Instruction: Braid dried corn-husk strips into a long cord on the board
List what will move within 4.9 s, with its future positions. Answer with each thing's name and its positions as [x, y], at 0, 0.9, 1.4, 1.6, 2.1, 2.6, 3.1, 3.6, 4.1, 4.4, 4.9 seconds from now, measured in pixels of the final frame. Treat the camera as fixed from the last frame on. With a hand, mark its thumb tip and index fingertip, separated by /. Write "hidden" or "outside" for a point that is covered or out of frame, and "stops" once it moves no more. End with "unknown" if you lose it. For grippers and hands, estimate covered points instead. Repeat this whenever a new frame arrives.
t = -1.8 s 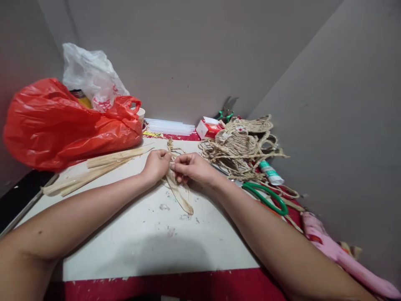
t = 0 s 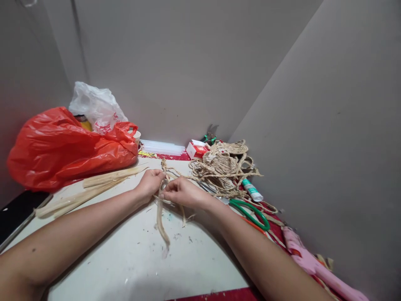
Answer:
right hand: [162, 198]/[168, 202] [154, 162]/[154, 166] [180, 172]/[178, 164] [177, 173]/[178, 172] [173, 177]/[173, 178] [174, 177]/[173, 183] [174, 177]/[175, 183] [175, 183]/[176, 188] [172, 182]/[171, 190] [170, 184]/[171, 190] [172, 191]/[170, 191]

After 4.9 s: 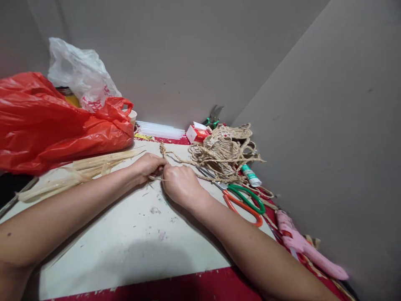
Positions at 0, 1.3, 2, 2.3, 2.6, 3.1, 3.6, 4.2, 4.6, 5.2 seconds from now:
right hand: [170, 175]/[167, 175] [164, 162]/[171, 168] [165, 166]/[177, 167] [166, 164]/[169, 166] [165, 165]/[170, 168] [166, 168]/[169, 175] [171, 168]/[176, 175] [162, 187]/[167, 195] [168, 156]/[172, 168] [166, 167]/[170, 172]

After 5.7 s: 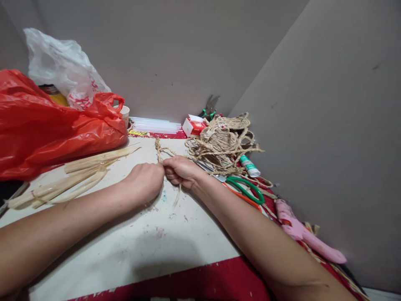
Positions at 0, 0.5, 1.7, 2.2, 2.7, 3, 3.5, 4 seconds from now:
right hand: [160, 166]/[172, 168] [161, 165]/[169, 167] [169, 167]/[172, 174] [163, 181]/[165, 186] [164, 155]/[170, 167] [162, 164]/[171, 174] [162, 167]/[167, 171] [160, 169]/[163, 172]

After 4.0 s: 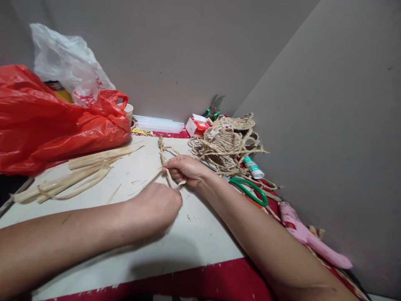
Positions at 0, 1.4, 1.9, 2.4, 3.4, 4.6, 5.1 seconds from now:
wide corn-husk strip: [81, 187] [158, 189] [158, 183] [159, 185] [169, 192] [142, 189] [149, 192]
left hand: [169, 211]/[171, 214] [164, 165]/[159, 167] [165, 168]/[158, 167] [165, 168]/[158, 170] [107, 114]/[98, 104] [164, 167]/[158, 170] [164, 171]/[162, 164]
right hand: [163, 167]/[167, 171] [164, 163]/[171, 168] [164, 166]/[176, 166] stops

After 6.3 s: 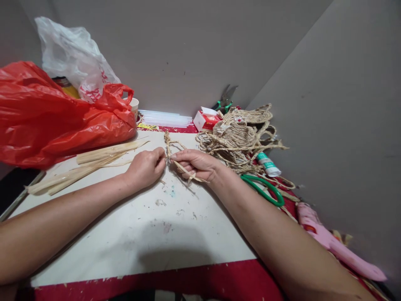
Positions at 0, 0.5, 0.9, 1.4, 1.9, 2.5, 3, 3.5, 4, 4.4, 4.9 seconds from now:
left hand: [164, 161]/[162, 165] [169, 161]/[166, 162] [171, 161]/[165, 164] [170, 163]/[167, 166] [171, 160]/[168, 163] [171, 161]/[167, 163] [172, 162]/[169, 162] [166, 166]/[167, 170] [176, 172]/[173, 168] [170, 160]/[171, 163] [171, 163]/[167, 169]
right hand: [170, 160]/[183, 159] [166, 165]/[181, 164] [170, 166]/[179, 168] [177, 166]/[181, 172] [170, 170]/[170, 176] [169, 154]/[176, 168] [167, 157]/[175, 168] [166, 161]/[171, 167] [166, 165]/[173, 165] [168, 161]/[171, 164] [170, 168]/[175, 170]

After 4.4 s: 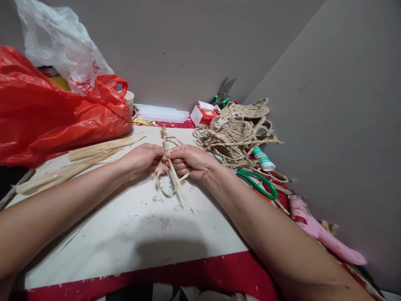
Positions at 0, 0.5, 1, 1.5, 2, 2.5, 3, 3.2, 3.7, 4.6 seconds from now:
narrow corn-husk strip: hidden hidden hidden hidden hidden hidden hidden [88, 164] [103, 161] [133, 150]
left hand: [166, 156]/[167, 159] [167, 159]/[163, 165] [166, 160]/[162, 166] [166, 163]/[158, 166] [169, 160]/[164, 164] [170, 163]/[164, 167] [153, 162]/[150, 168] [134, 160]/[128, 161] [103, 160]/[98, 161] [145, 153]/[144, 150]
right hand: [165, 157]/[168, 160] [167, 164]/[171, 166] [173, 161]/[175, 167] [166, 176]/[169, 186] [164, 149]/[171, 162] [164, 157]/[178, 164] [169, 156]/[181, 160] stops

